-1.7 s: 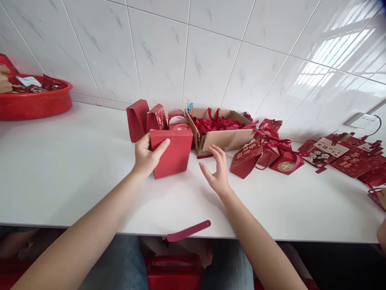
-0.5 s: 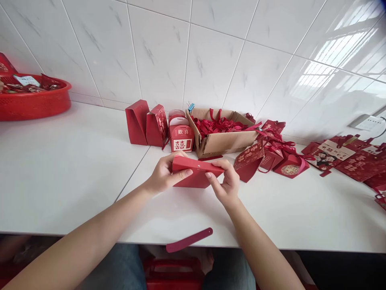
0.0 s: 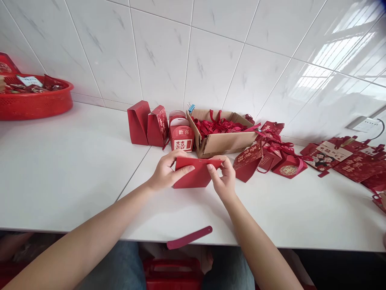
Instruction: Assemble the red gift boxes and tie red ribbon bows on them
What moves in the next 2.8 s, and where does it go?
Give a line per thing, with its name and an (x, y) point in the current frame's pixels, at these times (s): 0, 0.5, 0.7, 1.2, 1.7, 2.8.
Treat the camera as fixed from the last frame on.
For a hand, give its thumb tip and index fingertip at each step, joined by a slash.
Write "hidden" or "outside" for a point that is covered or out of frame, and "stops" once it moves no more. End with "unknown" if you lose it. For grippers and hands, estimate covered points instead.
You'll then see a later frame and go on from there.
plain red gift box: (195, 172) (150, 143) (147, 138) (143, 141) stops
cardboard box of red ribbons: (221, 134) (221, 134) (221, 134) (225, 130) (230, 129) (228, 128)
left hand: (194, 167)/(191, 163) (147, 133)/(141, 134) (150, 137)/(126, 122) (199, 170)/(205, 158) (206, 149)/(204, 141) (200, 149)/(195, 151)
right hand: (209, 165)/(211, 162) (208, 161)/(210, 153) (214, 149)/(221, 132) (214, 152)/(219, 142) (217, 151)/(215, 146) (203, 141)/(207, 136)

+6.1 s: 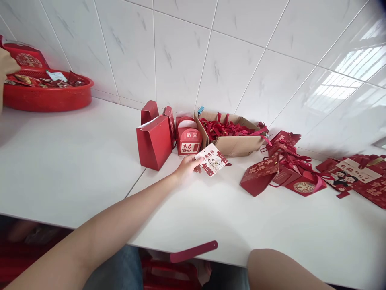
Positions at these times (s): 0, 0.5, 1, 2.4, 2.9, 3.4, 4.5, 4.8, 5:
plain red gift box: (154, 143) (154, 143) (154, 143) (154, 143) (154, 143) (154, 143) (209, 179) stops
white illustrated folded card: (211, 160) (211, 185) (208, 164) (211, 167) (208, 167) (215, 168) (246, 155) stops
left hand: (206, 158)/(206, 160) (208, 175)/(204, 178) (201, 159)/(202, 160) (210, 185)/(208, 156) (195, 149)/(172, 129) (175, 136)/(149, 116) (206, 163)/(199, 154) (207, 162)/(198, 159) (207, 162)/(191, 156)

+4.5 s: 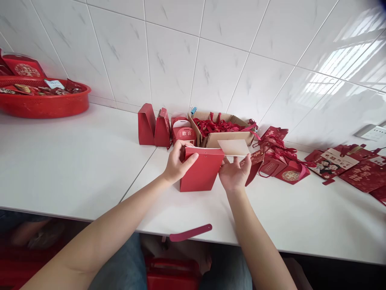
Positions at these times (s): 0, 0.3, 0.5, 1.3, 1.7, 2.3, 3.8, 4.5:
plain red gift box: (201, 169) (201, 170) (202, 170) (201, 171) (201, 173) (199, 177) (198, 178) (197, 181)
white illustrated folded card: (233, 148) (233, 149) (233, 149) (245, 150) (239, 161) (210, 157) (205, 163) (203, 168)
left hand: (198, 155)/(191, 149) (198, 154)/(191, 153) (198, 154)/(185, 150) (199, 154)/(196, 151) (203, 159)/(197, 155) (199, 161)/(195, 139) (198, 154)/(195, 151) (199, 158)/(197, 153)
right hand: (248, 154)/(235, 150) (248, 154)/(234, 149) (248, 154)/(234, 150) (254, 155)/(249, 147) (225, 172)/(263, 153) (205, 164)/(222, 144) (219, 158)/(226, 151) (214, 160)/(214, 159)

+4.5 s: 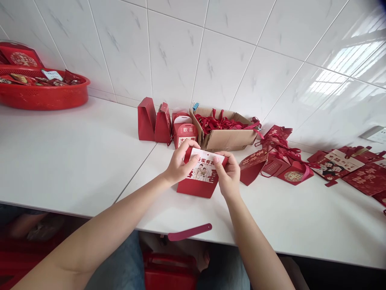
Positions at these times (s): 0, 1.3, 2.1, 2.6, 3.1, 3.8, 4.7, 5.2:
red ribbon: hidden hidden hidden hidden hidden hidden (220, 123) (238, 132)
left hand: (200, 155)/(198, 150) (203, 155)/(198, 151) (205, 157)/(202, 153) (206, 159)/(200, 157) (206, 160)/(198, 160) (205, 162)/(202, 159) (204, 161)/(196, 164) (205, 161)/(197, 162)
right hand: (216, 158)/(216, 156) (214, 159)/(216, 158) (216, 158)/(216, 158) (216, 159)/(216, 159) (216, 159)/(216, 159) (226, 152)/(218, 156) (223, 124)/(219, 123) (238, 139)/(243, 139)

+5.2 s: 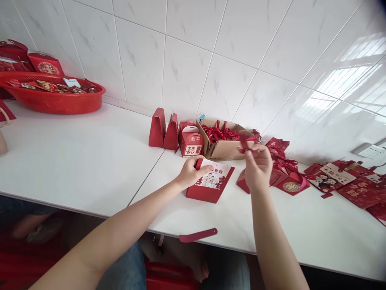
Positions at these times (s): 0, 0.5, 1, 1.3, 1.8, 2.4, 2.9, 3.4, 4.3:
plain red gift box: (208, 187) (204, 188) (221, 226) (223, 226) (223, 226) (212, 186) (209, 186) (210, 185) (207, 175)
white illustrated folded card: (213, 176) (214, 181) (228, 208) (230, 208) (230, 207) (216, 173) (212, 176) (211, 177) (206, 176)
red ribbon: (244, 144) (225, 153) (218, 165) (219, 164) (220, 167) (230, 154) (208, 164) (207, 164) (201, 169)
left hand: (214, 168)/(206, 168) (206, 160)/(211, 171) (241, 171)/(229, 177) (236, 171)/(230, 174) (235, 168)/(228, 167) (217, 167)/(215, 159) (212, 170)/(212, 161) (211, 172)/(212, 166) (207, 166)/(212, 169)
right hand: (245, 150)/(249, 150) (231, 161)/(232, 161) (231, 174)/(233, 175) (232, 173)/(231, 172) (233, 173)/(233, 172) (235, 166)/(235, 166) (218, 170)/(218, 170) (218, 169)/(225, 163) (211, 177)/(214, 178)

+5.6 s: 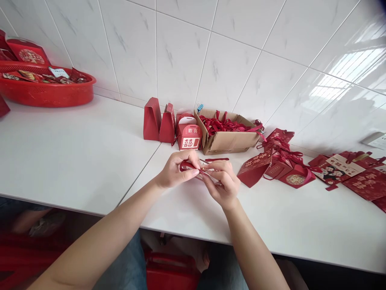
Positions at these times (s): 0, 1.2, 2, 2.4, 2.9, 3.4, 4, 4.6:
plain red gift box: (202, 172) (204, 174) (203, 171) (203, 172) (202, 172) (206, 177) (209, 178) (209, 179)
white illustrated folded card: (204, 172) (214, 177) (205, 173) (211, 176) (205, 173) (209, 174) stops
red ribbon: (190, 167) (193, 167) (195, 165) (195, 167) (196, 166) (206, 164) (210, 163) (213, 162)
left hand: (199, 171)/(197, 171) (200, 171)/(200, 170) (199, 176)/(202, 163) (198, 173)/(200, 169) (202, 172)/(203, 161) (208, 174)/(206, 160) (210, 175)/(206, 162) (211, 178)/(208, 166)
right hand: (203, 174)/(208, 179) (205, 171)/(203, 166) (211, 168)/(204, 165) (206, 175)/(204, 170) (214, 170)/(205, 169) (218, 167)/(215, 167) (216, 169)/(217, 165) (216, 169)/(218, 162)

